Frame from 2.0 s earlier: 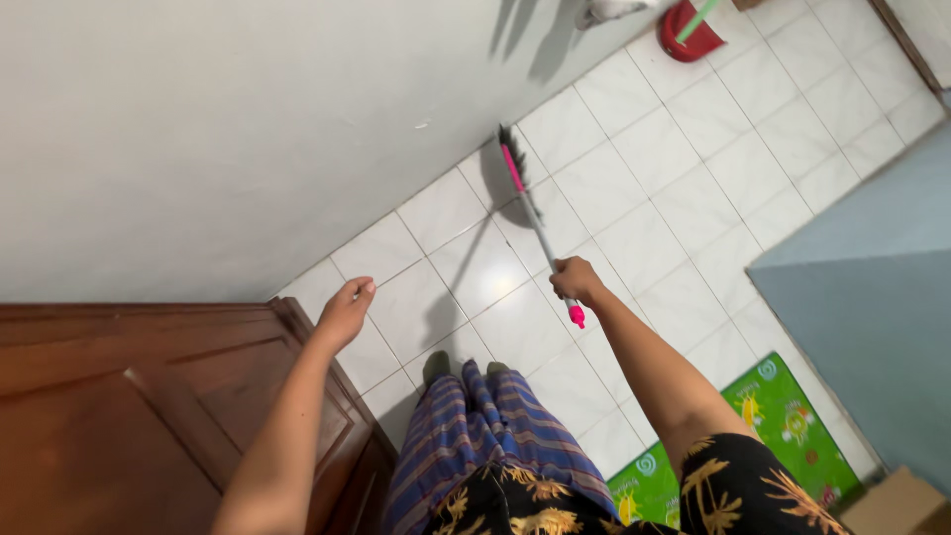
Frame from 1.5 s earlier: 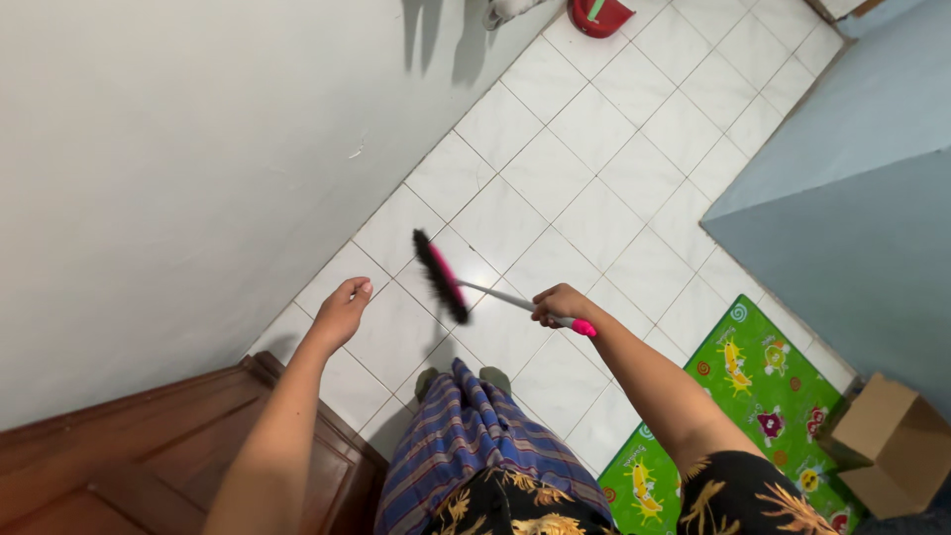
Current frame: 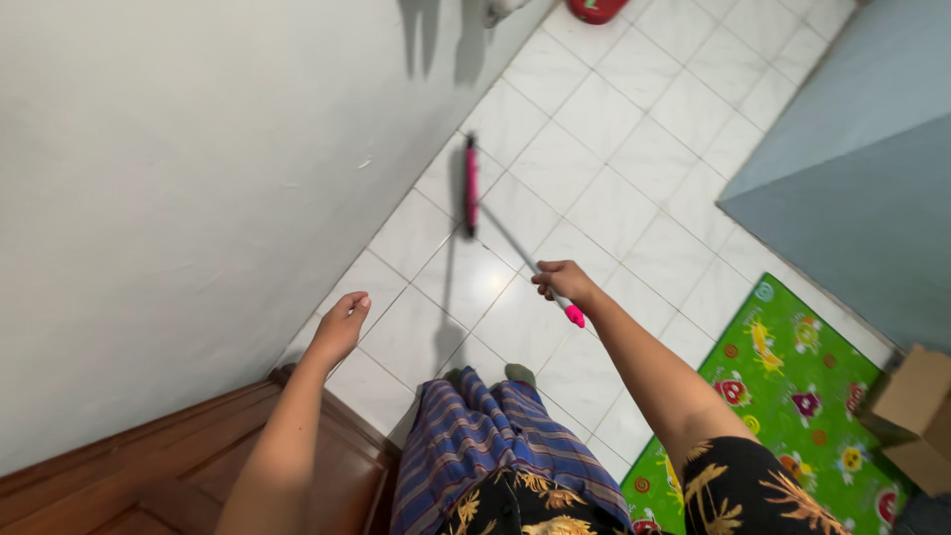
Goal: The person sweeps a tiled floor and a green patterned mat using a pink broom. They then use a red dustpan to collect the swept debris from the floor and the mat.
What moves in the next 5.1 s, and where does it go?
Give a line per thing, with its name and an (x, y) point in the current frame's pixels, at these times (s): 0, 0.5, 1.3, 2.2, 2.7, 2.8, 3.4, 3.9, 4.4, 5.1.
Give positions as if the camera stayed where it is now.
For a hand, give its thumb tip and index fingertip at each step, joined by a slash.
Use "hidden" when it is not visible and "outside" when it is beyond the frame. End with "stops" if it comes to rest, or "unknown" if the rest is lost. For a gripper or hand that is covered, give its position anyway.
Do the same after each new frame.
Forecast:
pink broom with gray handle: (493, 221) (548, 271) (611, 307) (670, 376) (715, 337) (739, 354) (657, 371) (707, 404) (655, 359) (722, 408)
left hand: (367, 300)/(365, 297) (429, 285)/(423, 281) (532, 286)/(520, 279) (576, 316)/(562, 308) (607, 331)/(592, 320) (617, 335)/(601, 324) (608, 350)/(593, 338) (613, 357)/(597, 343) (621, 362)/(603, 346) (668, 331)/(650, 320)
right hand: (541, 277)/(538, 267) (588, 324)/(581, 317) (643, 367)/(632, 361) (646, 396)/(645, 396) (718, 417)/(711, 417) (729, 441)/(721, 433) (657, 417)/(654, 424) (676, 461)/(679, 462) (670, 432)/(665, 429) (711, 444)/(705, 448)

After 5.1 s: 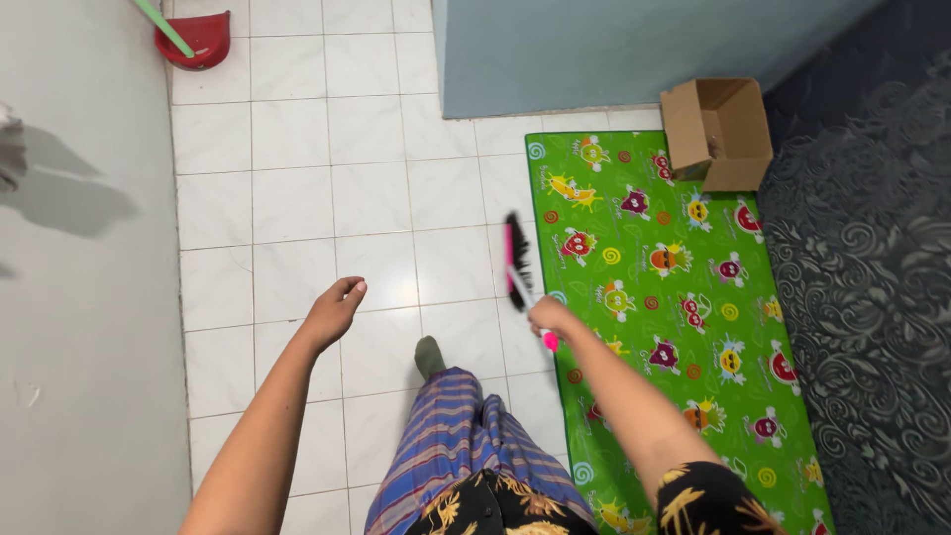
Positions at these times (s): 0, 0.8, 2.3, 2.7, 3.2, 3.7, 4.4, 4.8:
pink broom with gray handle: (519, 282) (487, 227) (465, 172) (532, 195) (458, 146) (527, 140) (480, 130) (501, 153)
left hand: (363, 285)/(361, 282) (339, 216)/(339, 218) (342, 182)/(341, 187) (356, 185)/(353, 188) (382, 145)/(378, 152) (375, 151)/(373, 161) (375, 128)/(370, 138) (382, 134)/(379, 142)
right hand: (531, 317)/(530, 323) (501, 268)/(502, 275) (522, 215)/(515, 210) (541, 231)/(546, 234) (528, 174)/(520, 175) (538, 160)/(540, 166) (542, 136)/(535, 142) (522, 175)/(525, 182)

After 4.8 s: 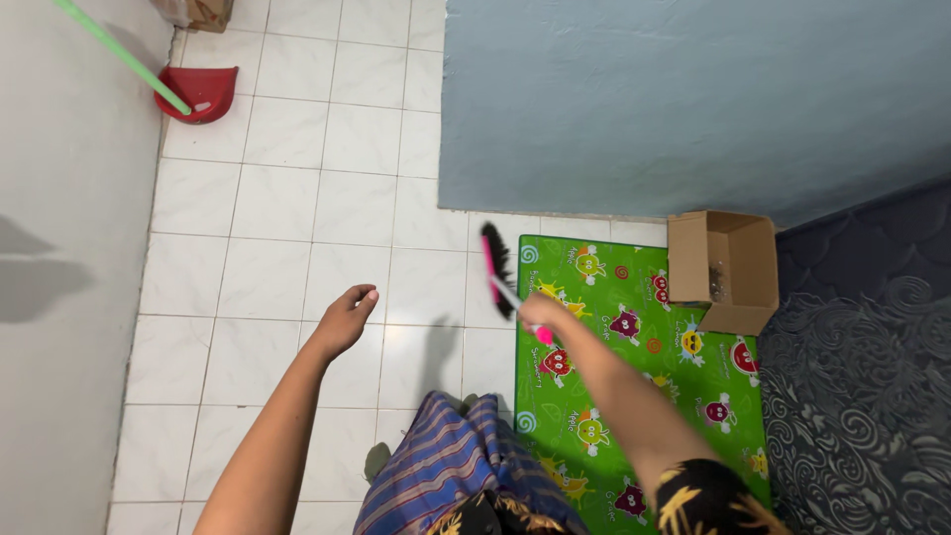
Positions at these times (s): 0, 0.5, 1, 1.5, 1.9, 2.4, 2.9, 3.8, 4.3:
pink broom with gray handle: (502, 290) (480, 287) (529, 303) (539, 282) (558, 264) (545, 255) (721, 275) (538, 258) (518, 282)
left hand: (375, 294)/(372, 289) (389, 294)/(383, 291) (445, 289)/(438, 285) (435, 270)/(429, 268) (442, 251)/(435, 251) (495, 212)/(486, 212) (555, 227)/(540, 227) (475, 295)/(462, 294) (399, 333)/(393, 329)
right hand: (520, 317)/(523, 324) (546, 320)/(537, 315) (548, 340)/(549, 344) (599, 314)/(589, 312) (581, 299)/(582, 303) (615, 296)/(606, 293) (740, 299)/(745, 302) (573, 281)/(576, 287) (561, 289)/(563, 291)

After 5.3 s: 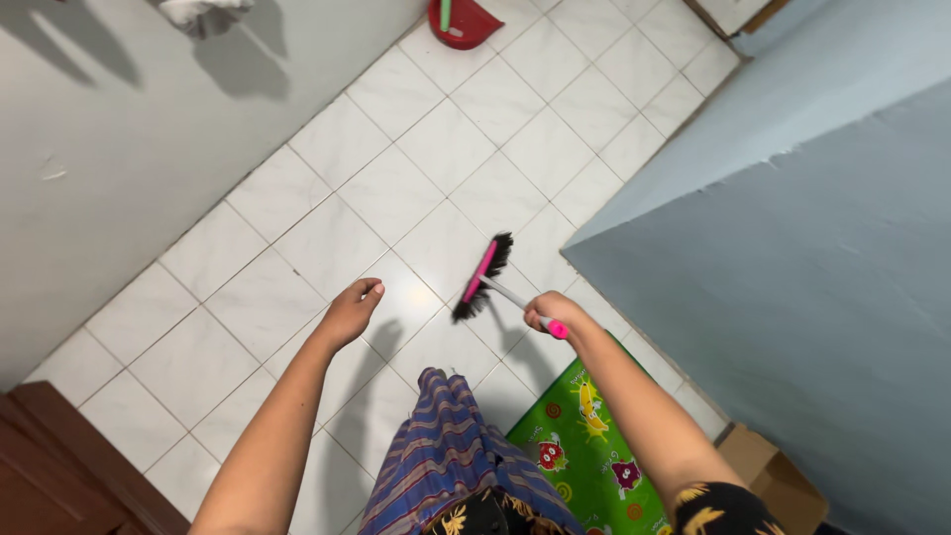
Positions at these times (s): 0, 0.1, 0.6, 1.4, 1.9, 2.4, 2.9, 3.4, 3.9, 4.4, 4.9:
pink broom with gray handle: (499, 288) (480, 271) (436, 273) (470, 267) (480, 344) (441, 317) (335, 417) (391, 289) (261, 380) (336, 278) (246, 327)
left hand: (381, 287)/(378, 283) (377, 288)/(374, 284) (352, 305)/(349, 301) (340, 415)/(336, 405) (355, 422)/(348, 412) (319, 470)/(314, 460) (252, 461)/(255, 448) (174, 480)/(183, 465) (122, 480)/(134, 464) (96, 518)/(112, 504) (141, 374)/(151, 364)
right hand: (528, 309)/(528, 314) (514, 299)/(516, 303) (514, 311)/(504, 292) (526, 315)/(520, 312) (543, 340)/(533, 335) (507, 336)/(499, 331) (417, 406)/(407, 391) (443, 321)/(448, 325) (348, 370)/(343, 356) (378, 303)/(385, 311) (331, 314)/(323, 305)

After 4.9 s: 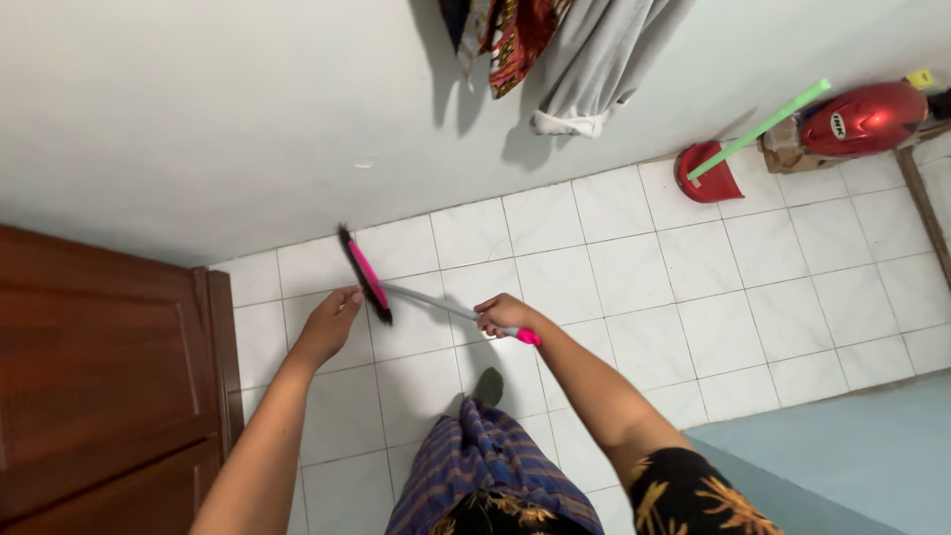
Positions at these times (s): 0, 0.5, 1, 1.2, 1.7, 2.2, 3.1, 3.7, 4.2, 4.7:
pink broom with gray handle: (416, 296) (532, 233) (591, 196) (553, 194) (634, 202) (522, 161) (577, 202) (633, 224) (618, 260) (633, 232)
left hand: (359, 297)/(358, 290) (380, 252)/(376, 252) (458, 154)/(453, 159) (493, 125)/(489, 130) (504, 96)/(498, 100) (515, 79)/(510, 84) (562, 107)/(558, 113) (570, 119)/(562, 124) (586, 146)/(579, 149) (605, 129)/(596, 131)
right hand: (484, 324)/(476, 311) (577, 262)/(573, 258) (622, 250)/(619, 242) (595, 249)/(590, 241) (619, 257)/(616, 258) (550, 221)/(549, 215) (593, 265)/(593, 259) (619, 288)/(623, 279) (608, 314)/(603, 309) (628, 304)/(629, 293)

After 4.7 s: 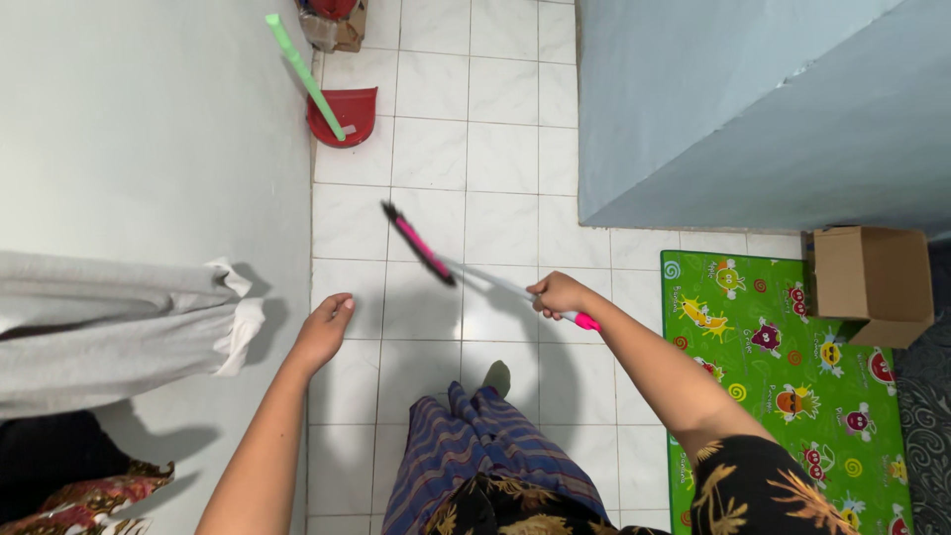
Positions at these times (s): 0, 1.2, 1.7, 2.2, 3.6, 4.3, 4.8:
pink broom with gray handle: (467, 269) (566, 292) (520, 241) (565, 242) (544, 182) (561, 150) (563, 118)
left hand: (350, 302)/(348, 297) (437, 256)/(430, 252) (402, 229)/(398, 227) (417, 198)/(415, 198) (414, 188)/(405, 190) (421, 189)/(410, 195) (405, 178)/(396, 184)
right hand: (539, 307)/(527, 292) (582, 334)/(579, 339) (530, 277)/(529, 280) (588, 303)/(588, 291) (582, 230)/(579, 219) (585, 189)/(580, 185) (596, 173)/(590, 171)

